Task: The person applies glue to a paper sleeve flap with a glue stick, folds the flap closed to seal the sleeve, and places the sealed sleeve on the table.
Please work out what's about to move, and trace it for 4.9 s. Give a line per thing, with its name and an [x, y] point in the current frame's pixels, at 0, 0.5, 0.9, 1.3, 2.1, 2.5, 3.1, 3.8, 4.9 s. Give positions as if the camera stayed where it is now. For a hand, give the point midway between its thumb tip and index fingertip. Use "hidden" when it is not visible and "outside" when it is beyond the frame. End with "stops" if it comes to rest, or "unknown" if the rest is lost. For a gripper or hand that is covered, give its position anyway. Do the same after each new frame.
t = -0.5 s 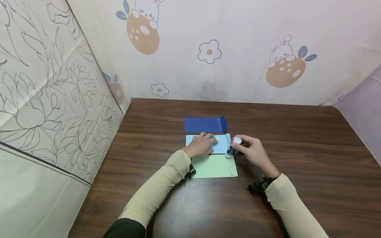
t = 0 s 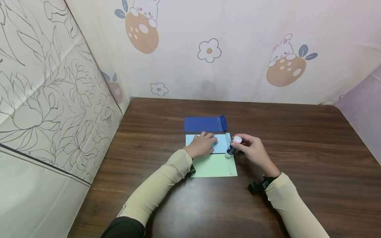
blue and white glue stick: [233, 147] [233, 146] [235, 143] [235, 144] [237, 144] [238, 144] stops
left hand: [222, 146] [223, 146] [223, 146] [223, 144] [230, 142] [229, 142] [230, 143] [232, 143] [230, 147]
right hand: [239, 141] [239, 140] [243, 137] [243, 137] [245, 137] [246, 137] [248, 135] stops

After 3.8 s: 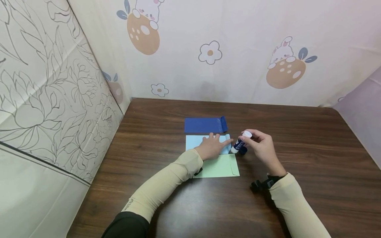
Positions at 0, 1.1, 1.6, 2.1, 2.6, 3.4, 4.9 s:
left hand: [232, 144] [230, 148] [230, 147] [230, 146] [231, 145] [230, 149] [228, 151]

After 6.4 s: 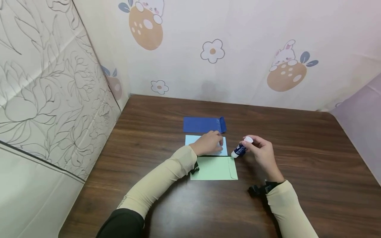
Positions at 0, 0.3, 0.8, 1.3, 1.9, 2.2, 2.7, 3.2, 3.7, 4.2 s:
blue and white glue stick: [241, 148] [242, 148] [242, 148] [242, 147] [242, 147] [241, 144] [238, 137] [235, 130] [231, 122] [225, 119]
left hand: [228, 148] [220, 139] [212, 132] [211, 131] [212, 132] [211, 132] [213, 129] stops
right hand: [250, 140] [251, 140] [251, 140] [251, 139] [251, 139] [250, 137] [246, 130] [242, 122] [236, 115] [229, 113]

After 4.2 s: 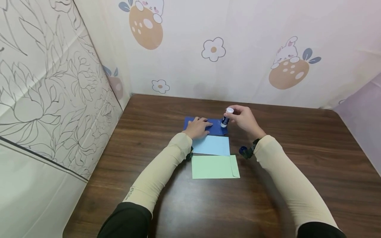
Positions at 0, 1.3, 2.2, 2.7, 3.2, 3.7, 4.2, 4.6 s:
blue and white glue stick: [227, 118] [219, 120] [221, 127] [223, 118] [222, 120] [222, 125] [223, 127] [224, 128]
right hand: [231, 112] [223, 119] [226, 123] [227, 115] [226, 117] [226, 123] [227, 126] [229, 126]

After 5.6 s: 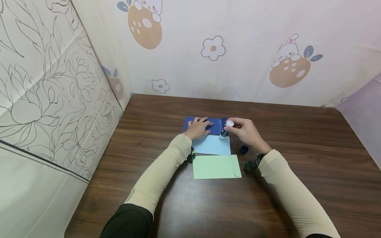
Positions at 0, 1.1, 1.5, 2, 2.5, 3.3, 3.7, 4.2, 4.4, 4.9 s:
blue and white glue stick: [226, 130] [228, 133] [227, 133] [227, 134] [227, 135] stops

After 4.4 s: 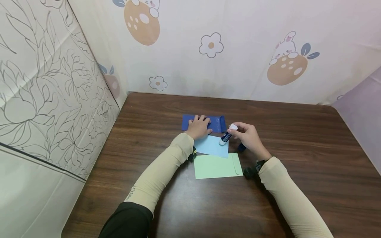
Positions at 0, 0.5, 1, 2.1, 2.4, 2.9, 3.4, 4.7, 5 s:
right hand: [235, 128] [236, 128] [236, 127] [237, 128] [238, 128] [239, 127] [239, 126] [240, 124] [242, 121]

